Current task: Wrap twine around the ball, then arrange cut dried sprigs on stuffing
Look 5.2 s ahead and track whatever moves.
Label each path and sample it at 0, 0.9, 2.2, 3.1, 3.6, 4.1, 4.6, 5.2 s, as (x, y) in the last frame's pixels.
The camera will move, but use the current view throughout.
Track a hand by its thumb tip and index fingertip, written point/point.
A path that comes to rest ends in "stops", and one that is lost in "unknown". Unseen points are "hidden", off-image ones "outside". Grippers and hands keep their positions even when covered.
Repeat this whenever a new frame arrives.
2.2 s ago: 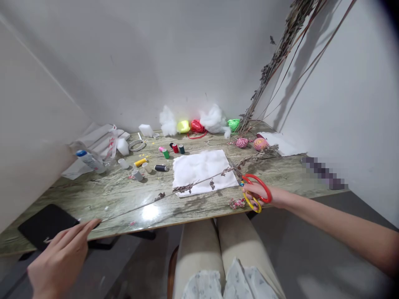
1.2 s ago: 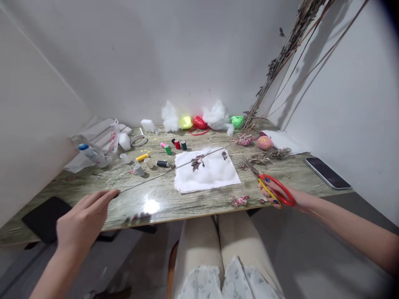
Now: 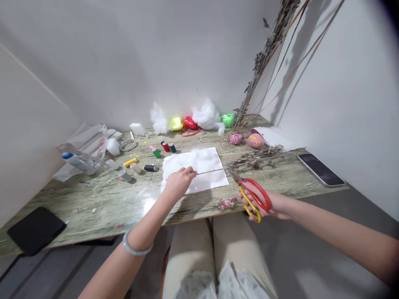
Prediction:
red and yellow scissors: (247, 192) (241, 189) (239, 184) (241, 177) (248, 181) (253, 179) (256, 179) (258, 179)
long dried stem: (203, 173) (201, 173) (198, 174) (198, 170) (187, 153) (204, 125) hidden hidden
left hand: (188, 177)/(195, 175) (189, 177)/(194, 176) (188, 178)/(191, 179) (191, 173)/(194, 173) (184, 154)/(187, 156) (204, 127)/(202, 127) (157, 171)/(156, 167) (150, 169)/(154, 164)
right hand: (241, 185)/(241, 197) (231, 185)/(238, 190) (229, 179)/(234, 187) (230, 177)/(238, 179) (243, 184)/(245, 184) (254, 182)/(257, 178) (256, 183)/(261, 178) (257, 182)/(264, 177)

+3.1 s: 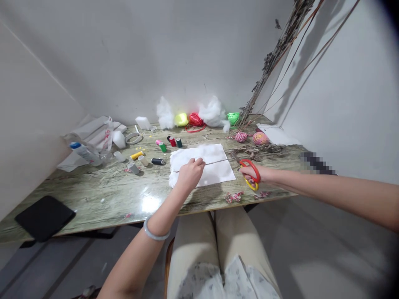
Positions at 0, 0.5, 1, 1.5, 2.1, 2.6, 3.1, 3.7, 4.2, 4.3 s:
red and yellow scissors: (247, 172) (255, 177) (258, 176) (261, 175) stops
long dried stem: (206, 164) (195, 147) (212, 121) hidden hidden hidden hidden hidden hidden hidden
white sheet with cotton stuffing: (205, 165) (205, 165) (205, 165) (205, 165) (205, 165) (205, 165) (205, 165) (205, 165) (186, 171) (176, 171)
black thread spool: (158, 161) (158, 161) (158, 161) (158, 161) (159, 160) (148, 151) stops
left hand: (199, 167)/(201, 168) (194, 148)/(195, 150) (211, 123)/(210, 123) (164, 164)/(163, 160) (157, 162)/(161, 158) (147, 150)/(145, 144) (184, 185)/(189, 178) (155, 175)/(154, 167) (154, 169)/(156, 166) (148, 166)/(149, 164)
right hand: (236, 172)/(245, 174) (250, 179)/(251, 179) (259, 178)/(261, 174) (261, 179)/(265, 175) stops

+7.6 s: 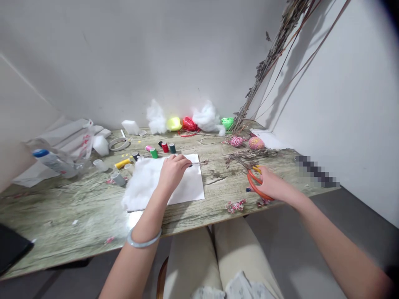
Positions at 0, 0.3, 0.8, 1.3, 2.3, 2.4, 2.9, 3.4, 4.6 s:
red and yellow scissors: (254, 179) (253, 178) (258, 177) (260, 179) (258, 179) (257, 185) (250, 183) (257, 188) (260, 190)
thin sparse dried sprig: (208, 161) (209, 163) (209, 163) (212, 162) (213, 159) (213, 158) (214, 165) (205, 171) (211, 162)
left hand: (189, 164)/(191, 166) (191, 165)/(193, 168) (192, 167)/(193, 169) (194, 167)/(196, 168) (196, 167)/(197, 168) (196, 167)/(197, 167) (199, 168)/(200, 167) (190, 166)/(190, 168) (195, 167)/(199, 166)
right hand: (247, 187)/(255, 172) (248, 180)/(255, 177) (253, 180)/(261, 177) (253, 183)/(260, 174) (251, 182)/(260, 180) (250, 189)/(256, 187) (246, 191)/(251, 177) (253, 194)/(258, 182) (255, 199)/(259, 184)

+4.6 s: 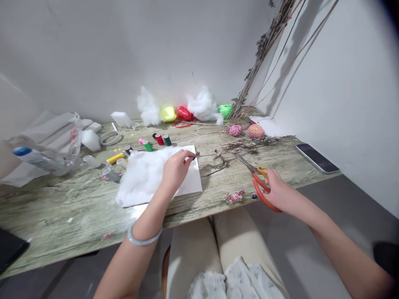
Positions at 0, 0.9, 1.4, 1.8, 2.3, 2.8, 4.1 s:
red and yellow scissors: (259, 179) (237, 177) (240, 175) (257, 163) (253, 173) (252, 175) (265, 176)
thin sparse dried sprig: (208, 154) (208, 160) (214, 160) (215, 158) (216, 159) (214, 159) (211, 155)
left hand: (191, 159)/(195, 158) (197, 163)/(200, 156) (201, 165)/(203, 159) (199, 165)/(204, 164) (200, 164)/(204, 163) (200, 163)/(203, 162) (193, 157)/(196, 157)
right hand: (254, 189)/(258, 174) (236, 185)/(241, 174) (242, 179)/(246, 172) (252, 169)/(264, 162) (249, 177)/(259, 173) (249, 180)/(256, 175) (261, 183)/(271, 175)

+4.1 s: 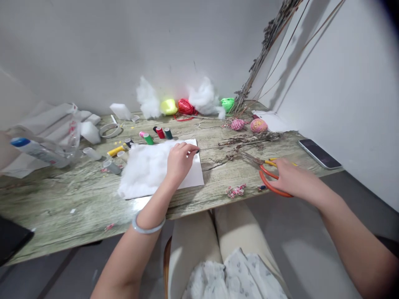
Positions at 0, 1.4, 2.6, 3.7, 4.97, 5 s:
red and yellow scissors: (267, 171) (265, 166) (269, 163) (268, 166) (240, 178) (242, 178)
bushy dried sprig: (262, 137) (262, 137) (259, 135) (226, 141) (228, 149) (228, 149)
thin sparse dried sprig: (213, 149) (218, 125) hidden hidden hidden hidden
left hand: (195, 151)/(198, 151) (211, 127)/(214, 127) (226, 130)/(227, 132) (183, 145)/(184, 146) (190, 150)/(190, 151) (190, 149)/(190, 150)
right hand: (263, 177)/(273, 170) (260, 174)/(271, 165) (263, 171)/(275, 164) (264, 173)/(271, 167) (235, 189)/(242, 178) (237, 189)/(244, 178)

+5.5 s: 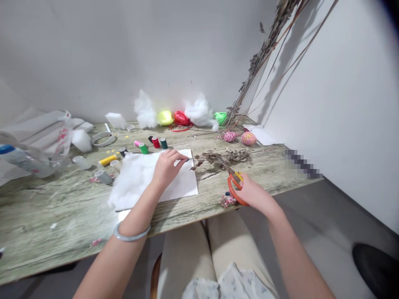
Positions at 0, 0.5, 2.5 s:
right hand: (229, 189)/(237, 183) (234, 186)/(235, 174) (223, 187)/(228, 174)

